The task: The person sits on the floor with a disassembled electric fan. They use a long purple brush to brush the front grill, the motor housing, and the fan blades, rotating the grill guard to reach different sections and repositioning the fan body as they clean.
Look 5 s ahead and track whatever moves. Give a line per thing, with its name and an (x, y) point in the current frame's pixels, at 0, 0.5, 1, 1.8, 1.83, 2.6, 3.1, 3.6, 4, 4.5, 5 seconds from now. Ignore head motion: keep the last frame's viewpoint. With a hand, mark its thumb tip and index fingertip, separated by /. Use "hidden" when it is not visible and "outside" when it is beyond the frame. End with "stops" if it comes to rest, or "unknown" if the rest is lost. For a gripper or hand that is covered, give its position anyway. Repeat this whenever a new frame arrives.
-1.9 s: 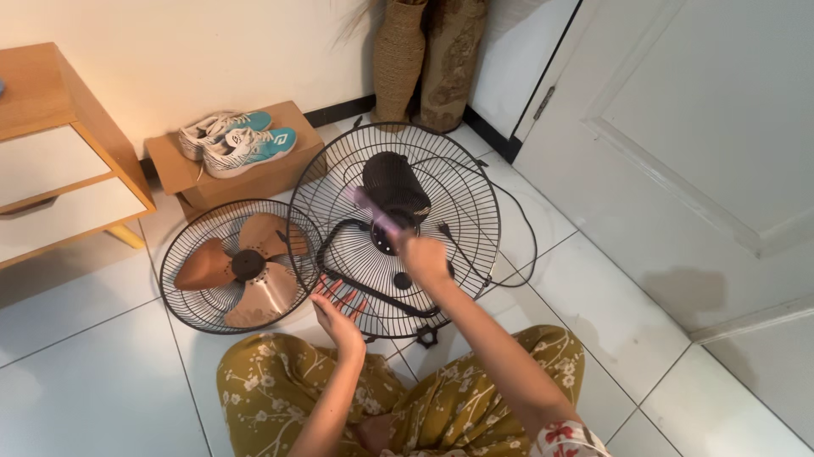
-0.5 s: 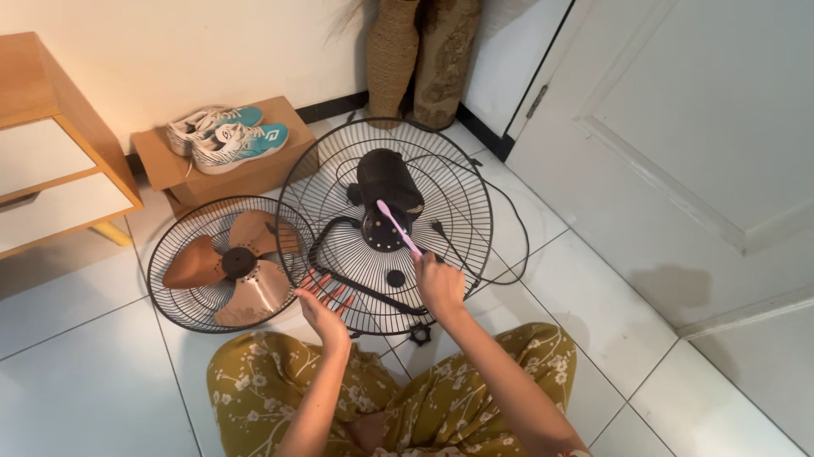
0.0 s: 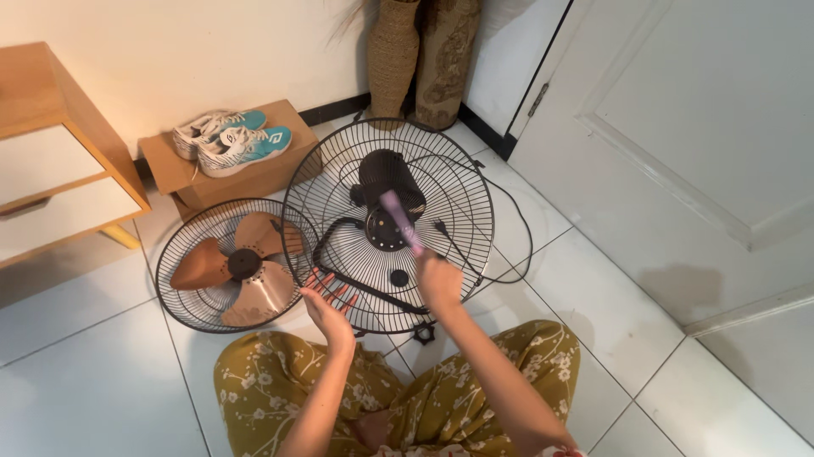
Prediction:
long purple brush: (404, 226) (406, 222) (388, 236) (334, 230) (346, 226) (431, 181) (504, 161) (481, 129) (360, 245) (398, 199) (337, 248)
black wire front fan grill: (388, 227) (389, 226) (389, 227) (392, 225) (392, 224) (388, 226) (399, 218) (400, 213) (390, 218) stops
left hand: (303, 291)/(301, 286) (305, 287)/(304, 281) (302, 287)/(302, 280) (304, 286)/(307, 279) (304, 286)/(308, 279) (302, 293)/(315, 280) (335, 301)/(342, 287) (296, 217)/(307, 206) (294, 250)/(316, 245) (295, 255)/(318, 245) (294, 258)/(317, 250)
right hand: (416, 255)/(429, 262) (416, 251)/(430, 261) (411, 254)/(427, 265) (363, 236)/(386, 238) (368, 230)/(390, 234) (437, 204)/(450, 218) (500, 201)/(494, 198) (480, 158)/(480, 158) (399, 246)/(414, 243) (405, 232)/(418, 238) (373, 248)/(388, 241)

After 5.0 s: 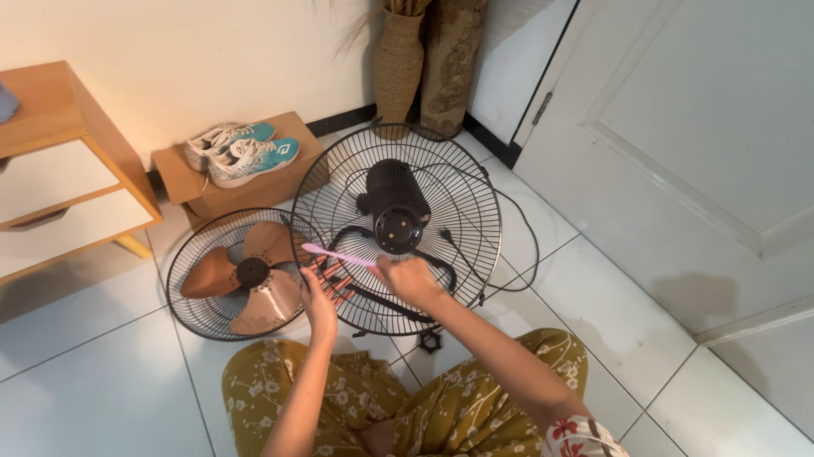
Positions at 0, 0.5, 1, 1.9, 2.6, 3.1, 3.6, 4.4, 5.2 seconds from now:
long purple brush: (343, 256) (386, 181) (389, 194) (352, 239) (372, 247) (489, 191) (482, 182) (384, 241) (381, 239)
left hand: (301, 267)/(323, 259) (303, 266)/(317, 262) (306, 272)/(326, 262) (309, 288)/(327, 277) (317, 304)/(330, 293) (327, 306)/(329, 302) (289, 227)/(297, 218) (308, 246)/(331, 246) (311, 256)/(334, 254)
right hand: (379, 257)/(393, 249) (395, 207)/(411, 216) (398, 208)/(408, 217) (379, 252)/(397, 254) (400, 263)/(412, 260) (485, 227)/(498, 235) (486, 217)/(490, 224) (408, 251)/(426, 251) (408, 249)/(423, 251)

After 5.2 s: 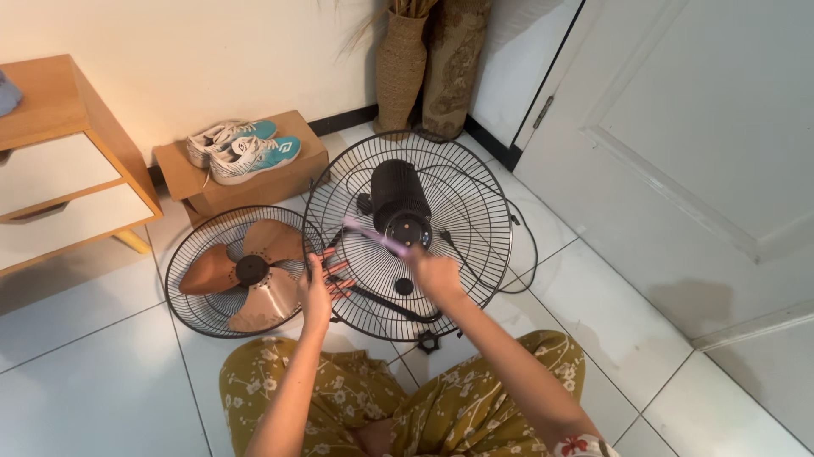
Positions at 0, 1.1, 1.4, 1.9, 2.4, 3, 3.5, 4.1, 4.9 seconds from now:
long purple brush: (380, 239) (390, 198) (400, 189) (420, 197) (435, 204) (457, 239) (433, 241) (403, 239) (401, 247)
black wire front fan grill: (407, 234) (407, 235) (408, 237) (408, 236) (392, 202) (401, 214) (398, 218) stops
left hand: (310, 254)/(333, 253) (310, 255)/(332, 253) (310, 256)/(332, 253) (311, 258)/(331, 257) (314, 273)/(332, 262) (332, 283)/(345, 271) (317, 268)/(325, 262) (316, 281)/(332, 272) (315, 276)/(332, 268)
right hand: (407, 250)/(422, 252) (396, 221)/(413, 222) (407, 214)/(422, 221) (427, 223)/(439, 233) (450, 232)/(463, 243) (462, 273)/(473, 276) (454, 268)/(467, 270) (423, 258)/(438, 267) (430, 263)/(445, 271)

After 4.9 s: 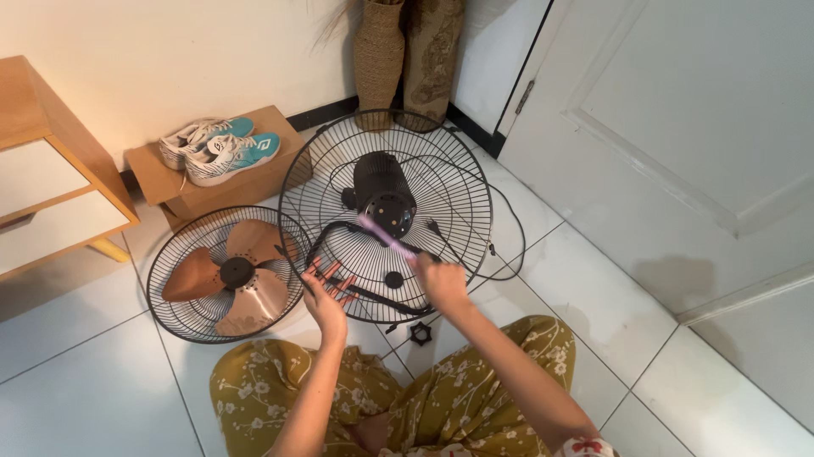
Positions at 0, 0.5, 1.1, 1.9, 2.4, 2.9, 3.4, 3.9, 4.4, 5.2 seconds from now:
long purple brush: (389, 240) (435, 238) (426, 222) (420, 223) (410, 225) (372, 230) (379, 210) (365, 184) (373, 192) (483, 161)
left hand: (303, 275)/(320, 265) (306, 274)/(319, 266) (304, 274)/(316, 266) (303, 275)/(319, 263) (305, 275)/(318, 266) (305, 278)/(318, 266) (311, 276)/(325, 267) (309, 275)/(319, 267) (312, 277)/(321, 267) (241, 256)/(236, 237)
right hand: (419, 255)/(434, 262) (445, 272)/(460, 285) (444, 244)/(459, 255) (434, 246)/(448, 258) (423, 250)/(437, 262) (395, 246)/(408, 248) (392, 230)/(407, 225) (378, 208)/(393, 210) (396, 206)/(410, 215) (486, 197)/(489, 201)

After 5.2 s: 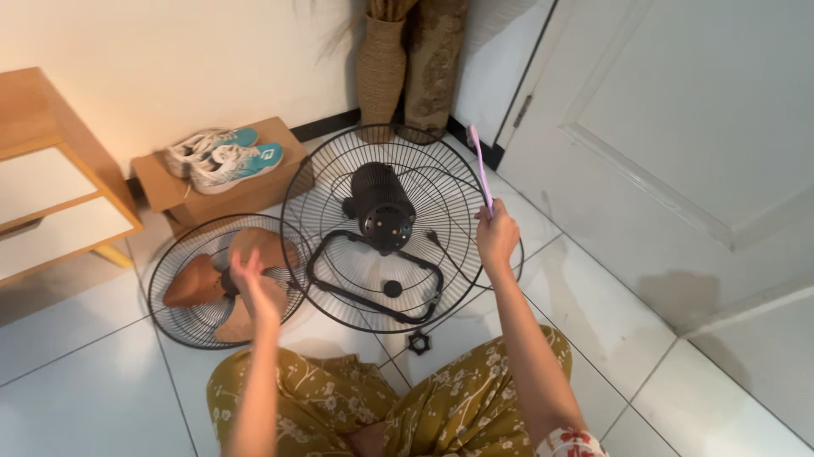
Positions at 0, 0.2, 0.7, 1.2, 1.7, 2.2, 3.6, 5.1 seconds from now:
long purple brush: (482, 173) (450, 140) (346, 211) (371, 206) (365, 210) (376, 212) (448, 207) (501, 210)
black wire front fan grill: (385, 228) (381, 231) (393, 230) (393, 235) (394, 237) (395, 243) (390, 242) (383, 208)
left hand: (242, 264)/(237, 244) (277, 226)/(285, 216) (298, 261)/(309, 250) (295, 265)/(309, 254) (297, 269)/(310, 260) (297, 271)/(313, 261) (295, 282)/(307, 271) (303, 247)/(311, 251)
right hand: (485, 208)/(488, 212) (465, 176)/(470, 174) (380, 222)/(395, 220) (385, 227)/(401, 229) (381, 222)/(395, 227) (397, 233)/(410, 236) (443, 240)/(446, 248) (479, 254)/(475, 240)

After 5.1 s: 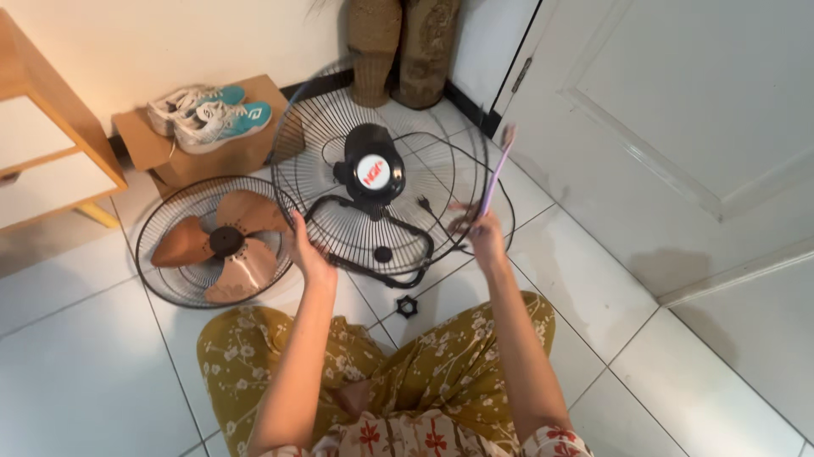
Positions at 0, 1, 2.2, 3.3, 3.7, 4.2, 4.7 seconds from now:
long purple brush: (495, 178) (433, 213) (336, 225) (394, 221) (383, 225) (357, 256) (385, 215)
black wire front fan grill: (375, 174) (381, 218) (379, 222) (369, 217) (375, 214) (377, 214) (383, 216)
left hand: (294, 212)/(302, 216) (317, 233)/(298, 223) (319, 242)/(298, 229) (359, 175)/(345, 134) (362, 179)/(348, 138) (355, 182)/(337, 141) (334, 201)/(309, 173)
right hand: (471, 222)/(467, 208) (439, 231)/(443, 237) (367, 235)/(383, 238) (406, 248)/(414, 256) (400, 254)/(410, 262) (387, 264)/(397, 266) (404, 240)/(415, 246)

